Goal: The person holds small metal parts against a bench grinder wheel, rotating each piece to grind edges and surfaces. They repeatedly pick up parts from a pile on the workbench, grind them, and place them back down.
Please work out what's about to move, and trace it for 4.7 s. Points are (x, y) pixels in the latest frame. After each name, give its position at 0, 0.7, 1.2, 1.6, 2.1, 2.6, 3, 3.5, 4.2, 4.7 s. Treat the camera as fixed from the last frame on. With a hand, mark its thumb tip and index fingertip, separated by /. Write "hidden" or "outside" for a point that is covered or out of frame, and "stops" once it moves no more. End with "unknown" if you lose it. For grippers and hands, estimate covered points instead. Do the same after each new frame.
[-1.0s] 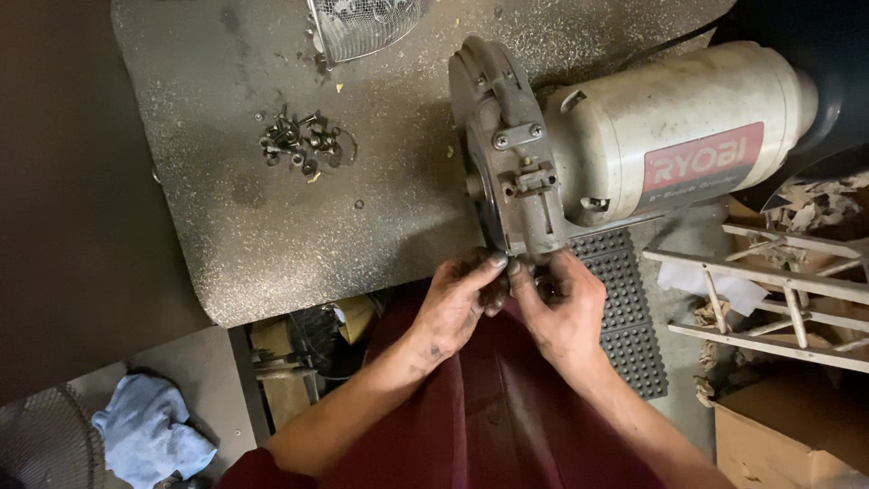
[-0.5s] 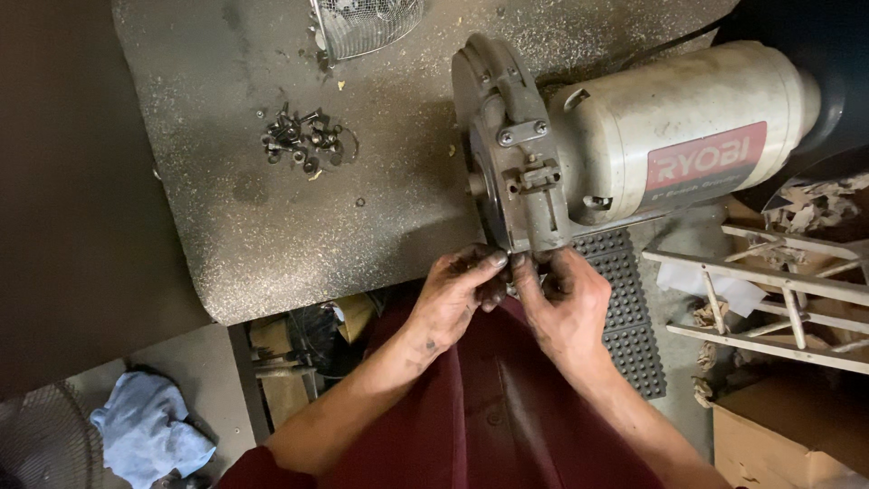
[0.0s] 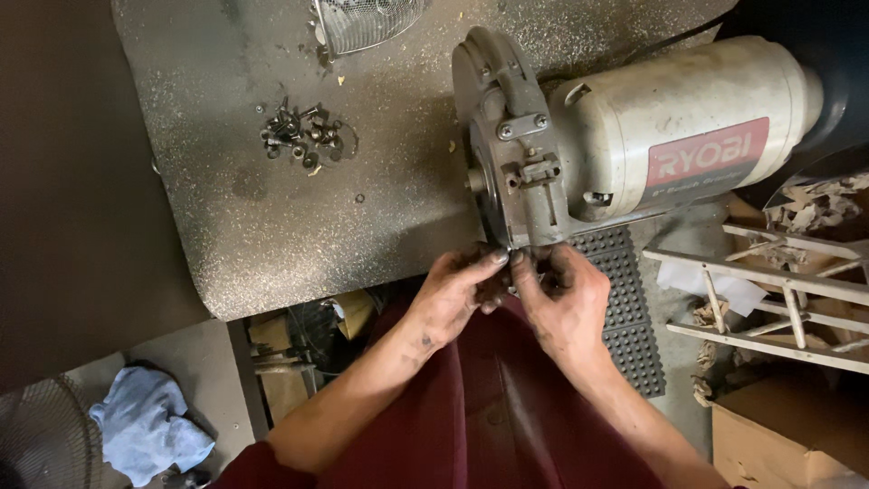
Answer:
right hand: (520, 257)/(534, 274) (520, 255)/(527, 268) (507, 262)/(514, 270) (517, 259)/(523, 271) (521, 255)/(531, 273) (516, 255)/(531, 275) (519, 255)/(534, 276) (525, 257)/(526, 271) (510, 265)/(518, 259) (515, 256)/(528, 262)

